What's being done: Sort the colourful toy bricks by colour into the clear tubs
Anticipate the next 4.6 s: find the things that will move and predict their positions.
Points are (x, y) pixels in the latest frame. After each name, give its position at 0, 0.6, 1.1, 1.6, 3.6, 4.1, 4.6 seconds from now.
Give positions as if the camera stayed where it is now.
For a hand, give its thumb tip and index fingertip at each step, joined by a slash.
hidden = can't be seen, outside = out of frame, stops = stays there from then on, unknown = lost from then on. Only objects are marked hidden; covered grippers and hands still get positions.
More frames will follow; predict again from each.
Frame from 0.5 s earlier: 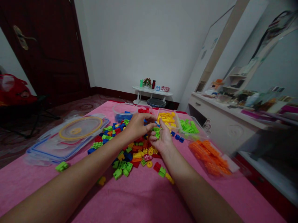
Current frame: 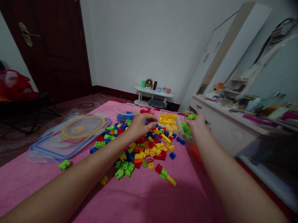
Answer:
left hand: (155, 124)/(158, 121) (146, 125)/(149, 124) (141, 144)/(145, 139) (144, 142)/(144, 138) (154, 116)/(155, 113) (138, 104)/(139, 104) (141, 134)/(146, 131)
right hand: (197, 112)/(193, 112) (170, 113)/(169, 115) (156, 132)/(152, 129) (159, 144)/(155, 141) (155, 124)/(152, 124) unknown

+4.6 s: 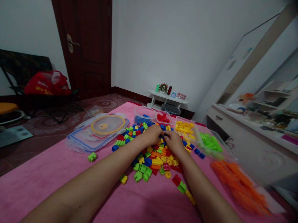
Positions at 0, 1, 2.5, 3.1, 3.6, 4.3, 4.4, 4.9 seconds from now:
left hand: (159, 139)/(165, 136) (157, 146)/(157, 140) (165, 114)/(166, 115) (153, 102)/(151, 104) (150, 107)/(148, 110) (152, 113)/(152, 114) (151, 114)/(152, 114) (148, 127)/(148, 119)
right hand: (165, 137)/(160, 133) (173, 150)/(173, 149) (182, 123)/(179, 124) (177, 125)/(174, 127) (102, 172)/(108, 160) (98, 175)/(97, 165) (85, 181)/(90, 166) (157, 146)/(156, 141)

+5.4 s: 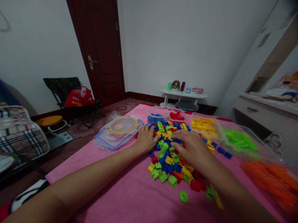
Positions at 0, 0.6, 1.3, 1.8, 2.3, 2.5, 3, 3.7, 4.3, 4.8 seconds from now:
pile of mixed-colour bricks: (173, 152) (172, 151) (172, 152) (172, 152) (176, 154) (178, 154) stops
left hand: (160, 136)/(155, 127) (141, 136)/(148, 128) (152, 135)/(159, 129) (156, 129)/(157, 126) unknown
right hand: (173, 142)/(170, 139) (176, 137)/(173, 136) (175, 138)/(171, 138) (175, 139)/(171, 138) (190, 130)/(185, 129) (195, 130)/(191, 129) (199, 140)/(193, 134) (195, 141)/(189, 135) (199, 141)/(195, 134) (192, 155)/(190, 149)

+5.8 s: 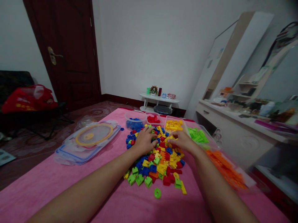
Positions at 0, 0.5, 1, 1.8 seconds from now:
left hand: (157, 142)/(157, 137) (141, 123)/(142, 121) (128, 129)/(128, 129) (131, 132)/(133, 131)
right hand: (168, 140)/(170, 142) (167, 131)/(169, 126) (167, 132)/(165, 132) (165, 136)/(162, 135)

